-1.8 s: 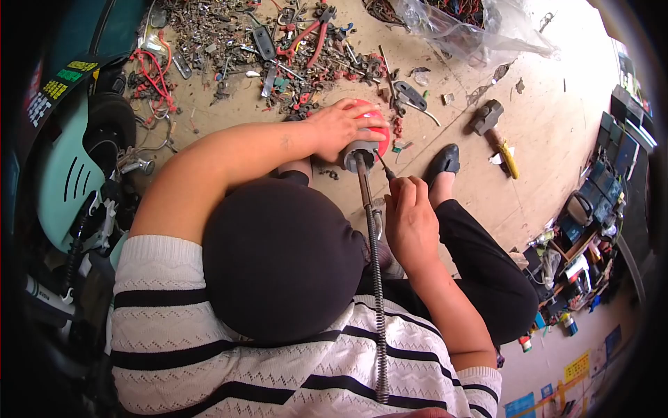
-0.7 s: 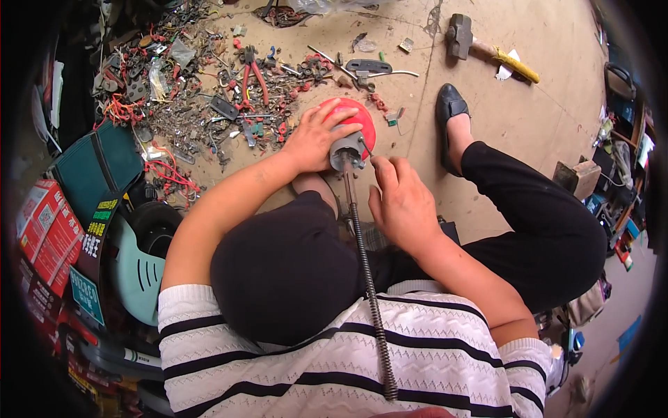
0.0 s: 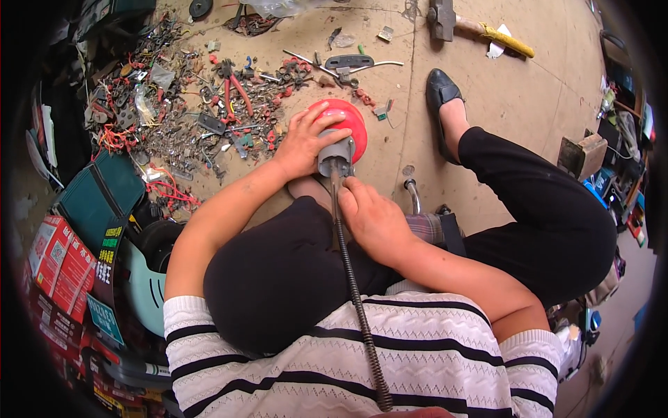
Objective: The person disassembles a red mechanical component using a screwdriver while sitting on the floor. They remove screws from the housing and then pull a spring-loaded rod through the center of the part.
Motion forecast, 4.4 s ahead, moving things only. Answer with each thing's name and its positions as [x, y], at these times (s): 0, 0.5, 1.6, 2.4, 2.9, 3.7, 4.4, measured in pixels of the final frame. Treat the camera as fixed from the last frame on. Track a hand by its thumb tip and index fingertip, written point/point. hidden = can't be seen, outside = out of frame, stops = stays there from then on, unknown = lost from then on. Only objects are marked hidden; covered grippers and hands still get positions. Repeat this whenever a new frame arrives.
red domed motor housing with grey collar and spring rod: [336, 153] [339, 149] [313, 129] [320, 138] [318, 135] [326, 138] [323, 139]
screwdriver with red and black handle: [370, 176] [384, 189] [400, 138] [401, 142] stops
left hand: [330, 157]/[350, 132] [337, 164]/[351, 127] [325, 145]/[304, 106] [328, 151]/[317, 115] [327, 148]/[311, 111] [330, 149]/[322, 112] [326, 149]/[324, 114]
right hand: [349, 211]/[345, 192] [378, 193]/[378, 177] [339, 149]/[343, 89] [346, 137]/[340, 90] [341, 146]/[337, 90] [346, 140]/[341, 91] [344, 147]/[339, 91]

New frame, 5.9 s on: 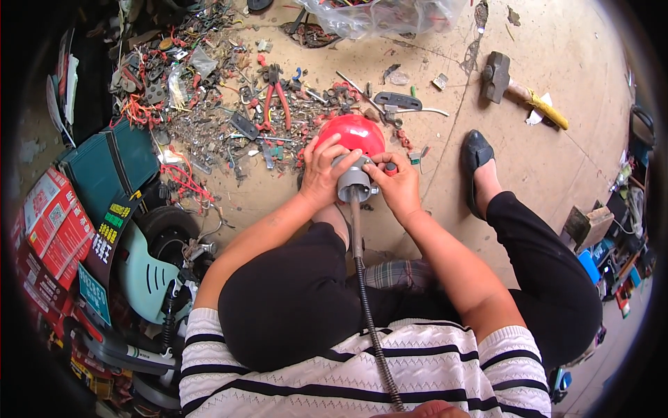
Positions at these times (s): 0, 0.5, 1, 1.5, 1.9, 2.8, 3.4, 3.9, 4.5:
red domed motor housing with grey collar and spring rod: [354, 173] [352, 173] [353, 172] [356, 170] [359, 167] [363, 162] [366, 161] stops
screwdriver with red and black handle: [390, 167] [386, 166] [388, 164] [391, 161] [394, 157] hidden hidden [393, 137] [395, 155]
left hand: [351, 172]/[361, 152] [349, 173]/[359, 149] [350, 173]/[358, 145] [353, 174]/[359, 143] [356, 175]/[361, 141] [362, 170]/[365, 136] [366, 172]/[368, 135] [360, 165]/[371, 136] [365, 168]/[371, 134]
right hand: [365, 168]/[372, 161] [365, 164]/[369, 160] [365, 161]/[370, 158] [365, 157]/[374, 158] [369, 155]/[378, 157] [384, 158]/[384, 152] [386, 152]/[384, 145] [377, 146]/[386, 140] [384, 145]/[389, 138]

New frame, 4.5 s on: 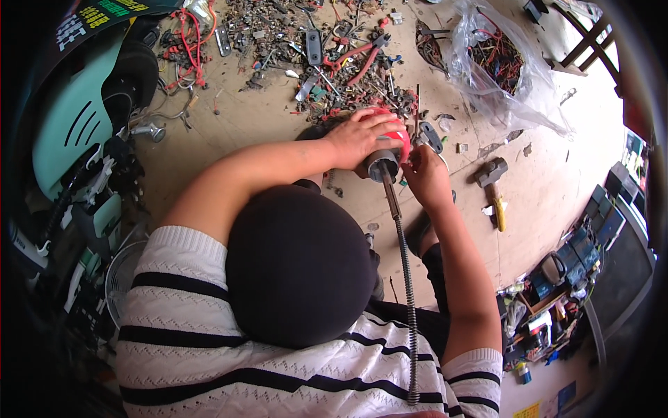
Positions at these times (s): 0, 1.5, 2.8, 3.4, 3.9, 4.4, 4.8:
screwdriver with red and black handle: [409, 170] [420, 190] [406, 181] [410, 186] [412, 189] [417, 187] [417, 192]
left hand: [370, 162]/[401, 143] [369, 170]/[399, 144] stops
right hand: [408, 158]/[414, 156] [416, 195]/[427, 188] [410, 198]/[414, 188] [412, 205]/[422, 199] [417, 209]/[420, 197] [418, 196]/[428, 185] [419, 203]/[425, 194]

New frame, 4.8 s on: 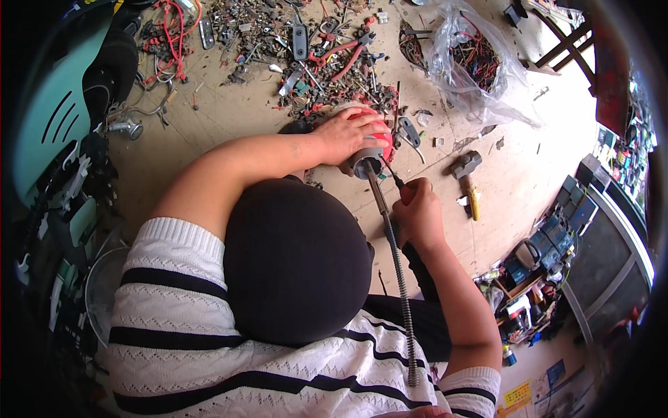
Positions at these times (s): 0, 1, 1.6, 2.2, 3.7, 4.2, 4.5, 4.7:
right hand: [403, 196]/[409, 187] [405, 192]/[413, 187] [403, 193]/[414, 188] [401, 203]/[411, 189] [407, 201]/[407, 183] [403, 181]/[399, 192] [408, 202]/[407, 184] [397, 198]/[405, 193]

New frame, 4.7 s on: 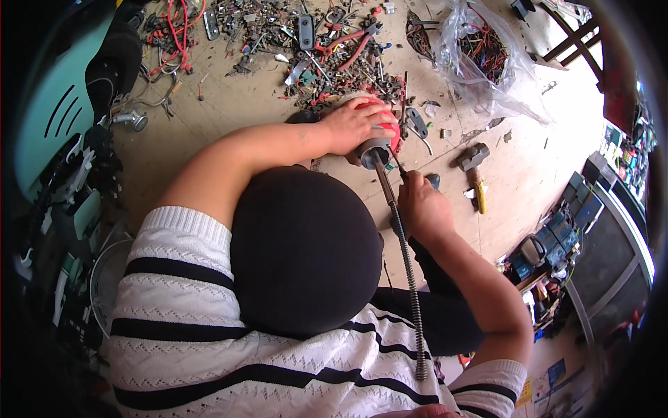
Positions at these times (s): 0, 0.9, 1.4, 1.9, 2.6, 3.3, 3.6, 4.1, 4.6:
screwdriver with red and black handle: [403, 172] [405, 169] [406, 168] [408, 165] [405, 168] [402, 169] [399, 171] [392, 157] hidden
left hand: [365, 146]/[393, 134] [362, 156]/[395, 131] [362, 159]/[396, 131] [361, 152]/[396, 132] [357, 163]/[396, 132] [364, 148]/[392, 130] [362, 135]/[391, 132] [359, 142]/[388, 132] [360, 136]/[388, 129]
right hand: [404, 189]/[412, 184] [409, 181]/[415, 179] [404, 178]/[416, 170] [409, 171]/[420, 179] [405, 180]/[416, 180] [407, 181]/[413, 180] [397, 170]/[396, 180] [390, 178]/[394, 170] [389, 172]/[395, 160]

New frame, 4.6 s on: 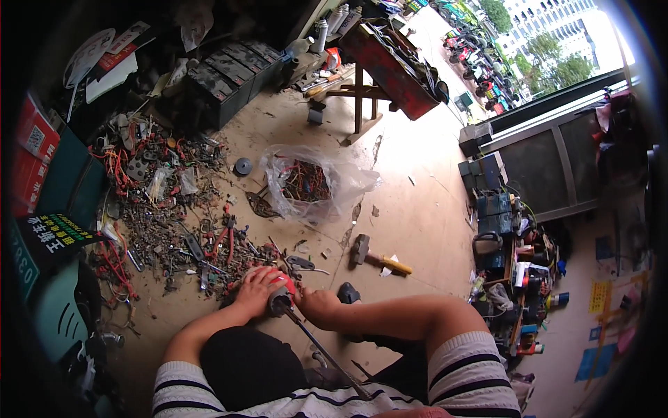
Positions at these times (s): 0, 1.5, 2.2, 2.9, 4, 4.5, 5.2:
left hand: [272, 298]/[285, 281] [271, 297]/[285, 279] [276, 300]/[288, 280] [270, 301]/[284, 284] [277, 314]/[283, 281] stops
right hand: [304, 307]/[303, 297] [304, 297]/[309, 298] [317, 306]/[318, 301] [307, 310]/[304, 302] [300, 302]/[303, 301] [295, 301]/[296, 301] [296, 301]/[295, 302]

